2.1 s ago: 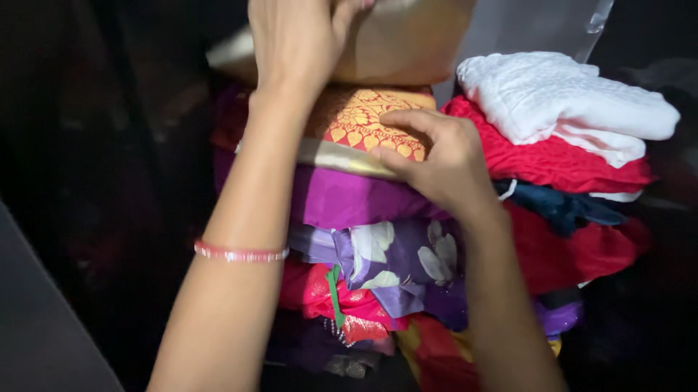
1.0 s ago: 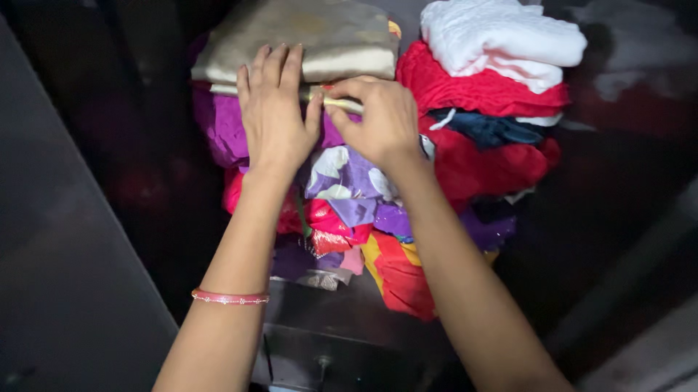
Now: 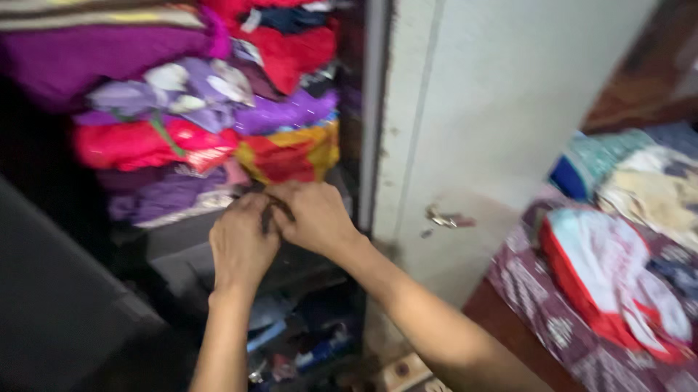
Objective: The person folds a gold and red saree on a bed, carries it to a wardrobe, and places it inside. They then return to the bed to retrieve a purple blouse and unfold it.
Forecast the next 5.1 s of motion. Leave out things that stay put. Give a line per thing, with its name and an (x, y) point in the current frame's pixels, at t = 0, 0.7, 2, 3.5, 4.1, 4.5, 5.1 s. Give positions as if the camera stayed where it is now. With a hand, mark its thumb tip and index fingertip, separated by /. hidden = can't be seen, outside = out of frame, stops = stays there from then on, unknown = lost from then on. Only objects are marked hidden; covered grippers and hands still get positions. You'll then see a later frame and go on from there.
white and red printed bag: (613, 278) (613, 278) (559, 289) (568, 280) (547, 292) (545, 281) (539, 284)
magenta blouse with gold motifs: hidden hidden (624, 292) (624, 292) (624, 292) (624, 292) (613, 280)
left hand: (269, 218)/(271, 204) (435, 322)/(442, 312) (539, 352)/(540, 343) (541, 319)/(513, 304) (536, 336)/(516, 328) (547, 312)/(540, 309) (547, 310)/(538, 311)
right hand: (277, 213)/(269, 191) (449, 321)/(445, 300) (555, 338)/(566, 324) (575, 341)/(578, 327) outside (528, 334)/(523, 339) (533, 306)/(525, 308)

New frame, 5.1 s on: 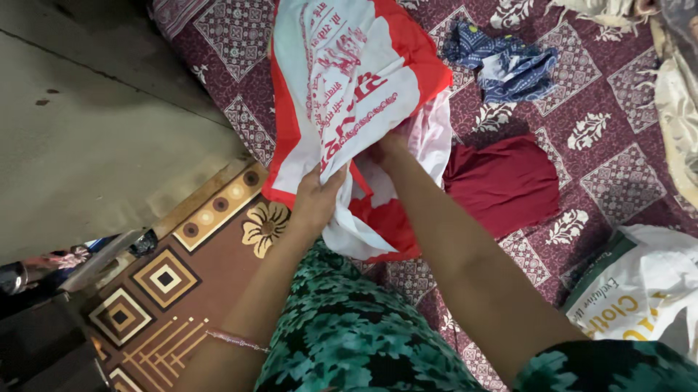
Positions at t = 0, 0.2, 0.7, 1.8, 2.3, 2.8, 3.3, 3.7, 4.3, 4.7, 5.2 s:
white and red printed bag: (351, 109) (354, 112) (348, 110) (356, 115) (367, 110) (365, 108) (364, 120) (359, 117) stops
magenta blouse with gold motifs: (376, 173) (373, 162) (393, 179) (414, 187) (413, 186) (404, 181) (476, 199) (507, 284) (516, 273) (568, 241) (593, 271)
left hand: (342, 169)/(341, 161) (346, 167)/(345, 157) (356, 168)/(352, 159) (358, 174)/(352, 168) (350, 164)/(349, 163) (340, 167)/(331, 170) (327, 172)/(309, 136) (401, 174)/(387, 168) (363, 128)/(355, 131) (374, 111)/(365, 116) (464, 136)/(460, 137)
right hand: (372, 116)/(366, 117) (386, 111)/(382, 112) (384, 223)/(381, 215) (389, 216)/(397, 210) (377, 220)/(390, 167) (400, 196)/(399, 192) (472, 175)/(449, 160) (420, 240)/(424, 230) (485, 193)/(484, 184) (550, 203)/(546, 191) (523, 259)/(517, 246)

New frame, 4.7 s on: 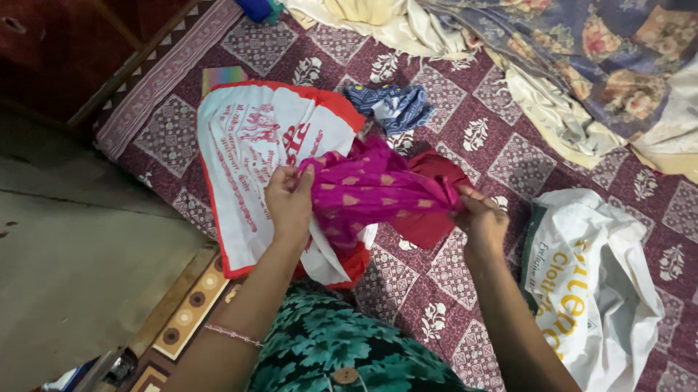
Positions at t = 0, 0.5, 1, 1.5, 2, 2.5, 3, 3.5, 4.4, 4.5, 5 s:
magenta blouse with gold motifs: (371, 191) (394, 209) (380, 217) (383, 213) (382, 195) (378, 169) (386, 191) (390, 175) (370, 169) (387, 173) (404, 176)
left hand: (310, 169)/(304, 175) (377, 167)/(376, 168) (398, 191)/(398, 191) (407, 194)/(403, 181) (368, 149)/(374, 149) (315, 113)/(328, 113) (411, 151)/(408, 153) (378, 145)/(382, 169) (318, 110)/(337, 111) (322, 123)/(335, 122) (360, 159)/(360, 158)
right hand: (469, 198)/(463, 190) (470, 250)/(463, 241) (410, 194)/(404, 180) (409, 194)/(408, 182) (420, 219)/(418, 199) (458, 199)/(457, 192) (415, 168)/(408, 170) (473, 142)/(491, 127) (443, 186)/(419, 189) (470, 166)/(441, 174) (516, 172)/(507, 157)

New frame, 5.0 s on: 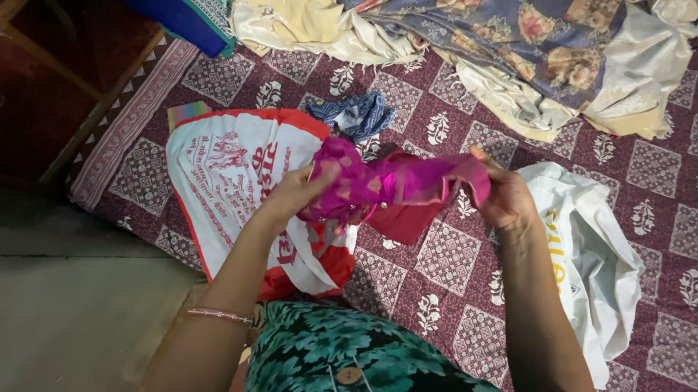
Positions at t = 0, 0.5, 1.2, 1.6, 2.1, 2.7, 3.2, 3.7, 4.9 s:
magenta blouse with gold motifs: (380, 183) (377, 179) (374, 175) (380, 189) (363, 191) (386, 185) (418, 175) (446, 185) (493, 179)
left hand: (334, 173)/(336, 172) (334, 185)/(339, 182) (372, 153)/(373, 149) (367, 186)/(376, 177) (363, 167)/(363, 158) (328, 190)/(328, 190) (329, 199)/(329, 184) (347, 199)/(342, 179) (347, 206)/(352, 189)
right hand: (482, 161)/(471, 150) (485, 165)/(486, 161) (397, 176)/(393, 171) (415, 203)/(410, 183) (371, 181)/(375, 164) (425, 132)/(420, 139) (487, 114)/(476, 122) (561, 132)/(550, 138) outside/(682, 168)

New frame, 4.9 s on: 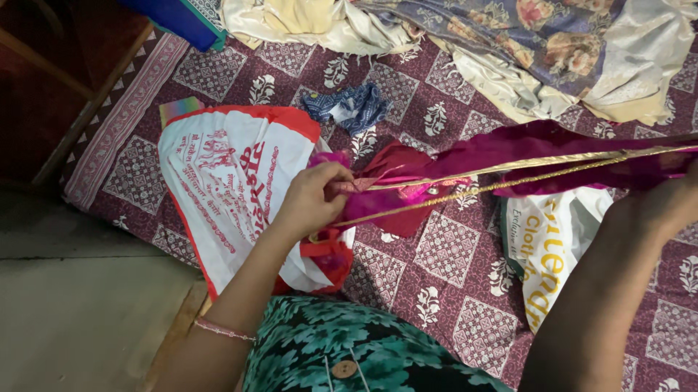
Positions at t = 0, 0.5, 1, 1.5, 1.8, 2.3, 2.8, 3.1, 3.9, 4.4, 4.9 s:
magenta blouse with gold motifs: (491, 166) (456, 165) (357, 216) (349, 199) (363, 199) (331, 164) (329, 195) (332, 193) (344, 210) (369, 192) (379, 185)
left hand: (342, 197)/(346, 179) (348, 156)/(364, 172) (361, 168)/(379, 178) (316, 163)/(317, 158) (350, 170)/(347, 167) (310, 144)/(313, 152) (321, 186)/(314, 184) (292, 172)/(299, 170) (313, 170)/(319, 164) (350, 196)/(335, 174) (336, 193)/(330, 189)
right hand: outside/(684, 151) (662, 138)/(648, 129) (389, 203)/(386, 188) (391, 203)/(393, 201) (379, 186)/(383, 184) (376, 146)/(383, 144) (352, 187)/(357, 193) (356, 198)/(364, 204) (348, 205)/(366, 206) (378, 158)/(368, 166) (411, 134)/(413, 155)

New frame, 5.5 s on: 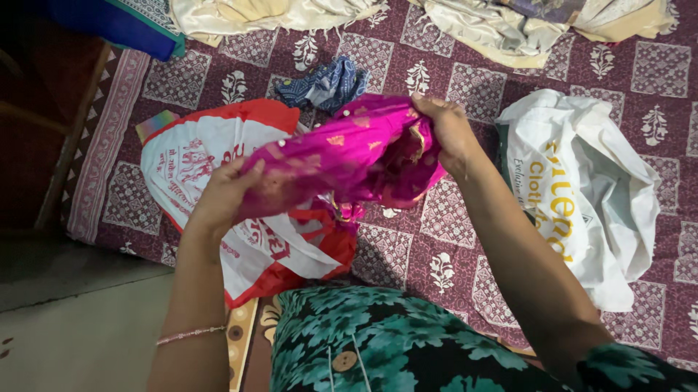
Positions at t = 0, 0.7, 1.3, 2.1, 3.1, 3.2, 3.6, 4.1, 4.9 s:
magenta blouse with gold motifs: (344, 158) (319, 174) (314, 183) (337, 191) (341, 160) (335, 160) (324, 157) (322, 162) (356, 206)
left hand: (266, 167)/(273, 168) (216, 163)/(229, 160) (217, 179)/(226, 164) (311, 184)/(306, 135) (287, 171)/(269, 111) (300, 166)/(287, 119) (302, 159)/(310, 147) (292, 151)/(297, 146) (388, 260)/(395, 255)
right hand: (416, 94)/(411, 110) (385, 109)/(385, 120) (383, 144)/(381, 109) (354, 159)/(347, 140) (378, 123)/(373, 136) (359, 127)/(359, 141) (344, 129)/(325, 142) (341, 131)/(330, 151) (381, 162)/(396, 149)

